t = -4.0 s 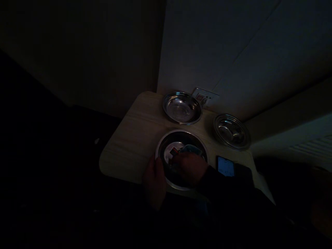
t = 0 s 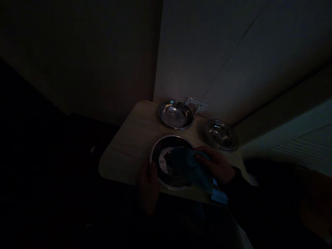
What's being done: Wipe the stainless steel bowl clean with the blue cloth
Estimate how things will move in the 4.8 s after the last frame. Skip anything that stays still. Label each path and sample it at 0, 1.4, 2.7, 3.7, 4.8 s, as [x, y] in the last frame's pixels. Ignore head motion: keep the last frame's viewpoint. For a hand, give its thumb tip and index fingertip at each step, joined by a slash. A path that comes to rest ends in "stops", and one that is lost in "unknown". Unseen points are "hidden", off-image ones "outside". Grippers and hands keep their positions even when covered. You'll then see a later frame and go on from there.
blue cloth: [191, 167] [180, 150] [184, 157] [185, 155] [188, 165]
left hand: [153, 162]/[155, 158] [153, 159]/[158, 158] [156, 154]/[162, 156] stops
right hand: [194, 155]/[191, 154] [168, 162]/[165, 160] [169, 167]/[167, 166] [168, 163]/[167, 161] [188, 166]/[183, 164]

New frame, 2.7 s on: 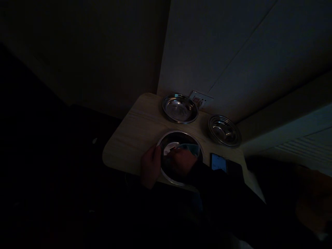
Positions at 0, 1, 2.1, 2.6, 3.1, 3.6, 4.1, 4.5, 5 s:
blue cloth: [187, 150] [188, 148] [191, 157] [186, 152] [207, 149] [206, 162] [203, 172] [188, 157] [189, 162]
left hand: [160, 146]/[165, 148] [159, 145]/[165, 147] [159, 144]/[163, 146] [158, 149]/[159, 147] [160, 164]/[159, 167] [164, 167]/[159, 168] [189, 174]/[187, 156] [180, 148]/[173, 150] [175, 148]/[171, 147]
right hand: [171, 159]/[169, 158] [171, 155]/[169, 154] [191, 159]/[186, 156] [168, 155]/[165, 155] [219, 139]/[216, 138] [220, 159]/[214, 152] [223, 159]/[211, 159] [209, 161]/[201, 152] [203, 182]/[201, 168]

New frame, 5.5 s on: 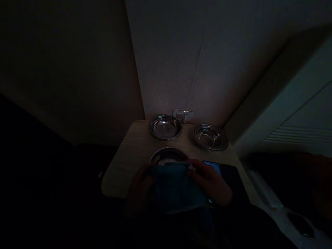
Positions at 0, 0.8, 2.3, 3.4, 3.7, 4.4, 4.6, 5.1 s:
blue cloth: [175, 187] [195, 171] [168, 168] [167, 170] [167, 161] [164, 170] [165, 165] [163, 175]
left hand: [157, 174]/[158, 168] [149, 165]/[146, 163] [153, 163]/[154, 164] [152, 158]/[158, 161] [152, 159]/[157, 162] stops
right hand: [187, 171]/[181, 162] [205, 152]/[202, 150] [167, 178]/[162, 176] [166, 177]/[163, 179] [163, 169]/[162, 170] [162, 170]/[161, 172] [161, 165]/[160, 166] [160, 169]/[160, 169]

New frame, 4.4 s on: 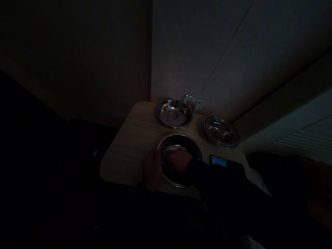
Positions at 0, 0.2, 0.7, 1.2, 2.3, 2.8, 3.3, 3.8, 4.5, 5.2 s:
blue cloth: [170, 161] [171, 156] [169, 166] [173, 152] [166, 166] [168, 166] [169, 152] [173, 151] [170, 151] [168, 163]
left hand: [159, 150]/[164, 153] [158, 149]/[162, 152] [157, 149]/[161, 151] [156, 151]/[160, 150] [157, 151]/[160, 149] [156, 151]/[159, 149] [156, 154]/[156, 151] [158, 146]/[157, 147] [157, 149]/[160, 147] [156, 151]/[160, 149]
right hand: [168, 161]/[166, 162] [167, 156]/[165, 156] [166, 160]/[166, 159] [171, 147]/[168, 144] [168, 164]/[167, 164] [167, 164]/[166, 164] [167, 160]/[163, 157] [169, 162]/[167, 164] [168, 151]/[166, 152] [165, 161]/[164, 160]

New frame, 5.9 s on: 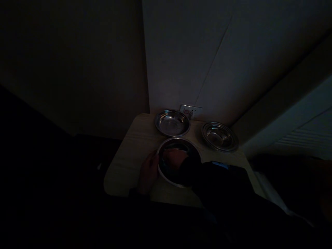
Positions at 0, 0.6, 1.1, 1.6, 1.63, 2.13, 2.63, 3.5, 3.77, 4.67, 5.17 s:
blue cloth: [170, 162] [169, 161] [169, 161] [170, 161] [170, 161] [169, 174] [168, 162] [172, 165] [160, 164] [163, 167] [177, 163]
stainless steel bowl with label: [178, 162] [179, 163] [179, 161] [178, 162] [178, 162] [177, 163] [180, 168] [183, 169] [182, 165] [178, 170] [179, 172]
left hand: [157, 154]/[160, 150] [157, 159]/[159, 154] [157, 160]/[159, 155] [158, 163]/[159, 157] [157, 163]/[158, 157] [156, 162]/[156, 157] [156, 166]/[156, 159] [157, 166]/[161, 163] [156, 168]/[160, 166] [156, 166]/[159, 164] [157, 165]/[159, 163]
right hand: [165, 159]/[164, 160] [166, 159]/[165, 157] [167, 159]/[165, 157] [168, 157]/[167, 154] [169, 155]/[168, 153] [167, 171]/[165, 171] [166, 148]/[162, 146] [169, 148]/[166, 149] [164, 172]/[158, 174] [160, 156]/[158, 156] [172, 145]/[172, 147]

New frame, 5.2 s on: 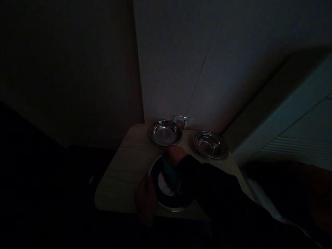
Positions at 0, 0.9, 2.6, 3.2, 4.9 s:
blue cloth: [170, 173] [179, 167] [161, 189] [188, 188] [182, 191]
left hand: [150, 176]/[153, 174] [150, 176]/[153, 176] [149, 172]/[150, 172] [150, 176]/[151, 173] [148, 194]/[150, 183]
right hand: [165, 155]/[165, 156] [174, 152]/[174, 152] [155, 184]/[154, 177] [187, 173]/[182, 174] [178, 198]/[175, 198]

